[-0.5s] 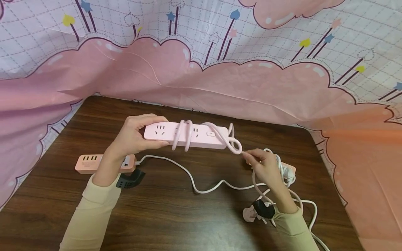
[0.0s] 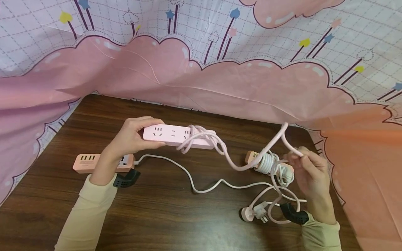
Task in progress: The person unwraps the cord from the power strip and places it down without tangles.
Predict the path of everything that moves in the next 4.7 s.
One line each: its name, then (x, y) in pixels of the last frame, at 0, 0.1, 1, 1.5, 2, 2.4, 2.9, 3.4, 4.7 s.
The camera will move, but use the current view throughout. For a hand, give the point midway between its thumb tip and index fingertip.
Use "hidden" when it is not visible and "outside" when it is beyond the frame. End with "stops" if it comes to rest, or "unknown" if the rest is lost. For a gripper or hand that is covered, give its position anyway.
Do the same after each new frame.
pink power strip: (180, 136) (177, 128) (164, 117) (170, 119) (180, 124) (183, 126) (183, 131) (185, 140) (120, 130)
left hand: (168, 136) (165, 131) (150, 121) (155, 123) (165, 126) (169, 128) (169, 132) (170, 138) (109, 133)
right hand: (297, 155) (290, 171) (272, 209) (260, 196) (240, 164) (215, 152) (219, 151) (257, 134) (282, 190)

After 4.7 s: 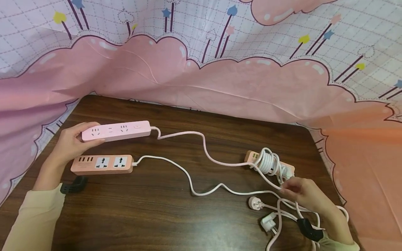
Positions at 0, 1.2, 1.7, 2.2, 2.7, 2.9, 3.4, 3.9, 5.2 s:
pink power strip: (117, 131) (114, 141) (123, 145) (128, 145) (144, 148) stops
left hand: (107, 134) (106, 143) (110, 146) (116, 143) (148, 132) (168, 133) (215, 141) (244, 149) (257, 160)
right hand: (282, 190) (262, 199) (262, 194) (271, 187) (282, 177) (286, 175) (292, 171) (289, 168) (287, 167)

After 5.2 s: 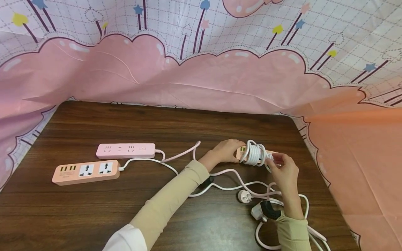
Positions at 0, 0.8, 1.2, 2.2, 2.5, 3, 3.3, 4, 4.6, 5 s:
orange power strip with white cord: (257, 155) (240, 150) (231, 143) (191, 115) (192, 115) (195, 121) (195, 121) (199, 125) stops
left hand: (244, 153) (231, 148) (218, 142) (177, 117) (176, 117) (180, 121) (182, 122) (187, 126) stops
right hand: (272, 157) (268, 150) (262, 138) (222, 102) (217, 104) (219, 111) (218, 114) (225, 121) (222, 120) (222, 119)

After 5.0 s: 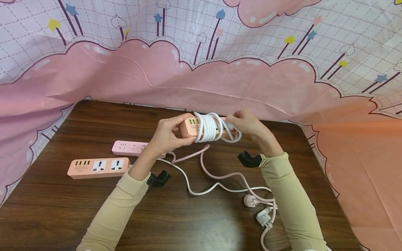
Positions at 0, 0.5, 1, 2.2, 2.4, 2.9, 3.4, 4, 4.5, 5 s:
orange power strip with white cord: (209, 127) (212, 129) (213, 129) (206, 117) (205, 117) (208, 125) (198, 116) (195, 103) (203, 107) (208, 110)
left hand: (197, 128) (200, 131) (201, 130) (190, 121) (188, 120) (188, 124) (182, 118) (177, 107) (183, 110) (188, 112)
right hand: (232, 123) (232, 126) (231, 125) (241, 131) (242, 133) (246, 120) (303, 115) (266, 157) (256, 170) (239, 155)

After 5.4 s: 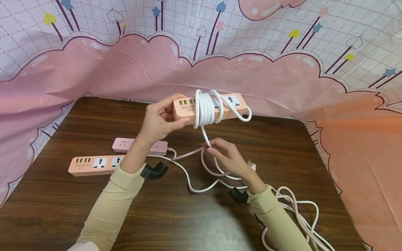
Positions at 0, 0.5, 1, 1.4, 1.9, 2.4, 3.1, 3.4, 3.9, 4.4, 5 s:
orange power strip with white cord: (209, 108) (213, 116) (212, 123) (203, 108) (206, 112) (207, 124) (213, 137) (214, 138) (200, 124) (185, 106) (188, 102)
left hand: (189, 110) (190, 115) (191, 121) (182, 110) (183, 113) (185, 121) (192, 131) (194, 132) (181, 122) (167, 109) (169, 105)
right hand: (210, 147) (231, 127) (268, 121) (263, 152) (255, 132) (303, 113) (303, 101) (287, 99) (331, 106) (333, 146) (295, 187)

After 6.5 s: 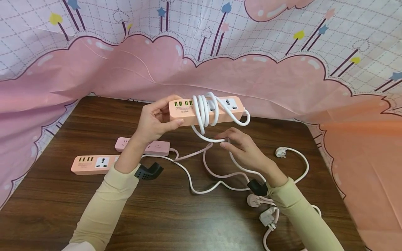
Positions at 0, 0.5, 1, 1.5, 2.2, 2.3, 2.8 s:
orange power strip with white cord: (206, 110) (211, 118) (204, 112) (203, 115) (200, 115) (198, 112) (187, 102)
left hand: (185, 111) (186, 117) (183, 113) (179, 114) (178, 115) (177, 113) (167, 105)
right hand: (222, 141) (243, 114) (264, 142) (243, 127) (293, 113) (292, 125) (272, 169)

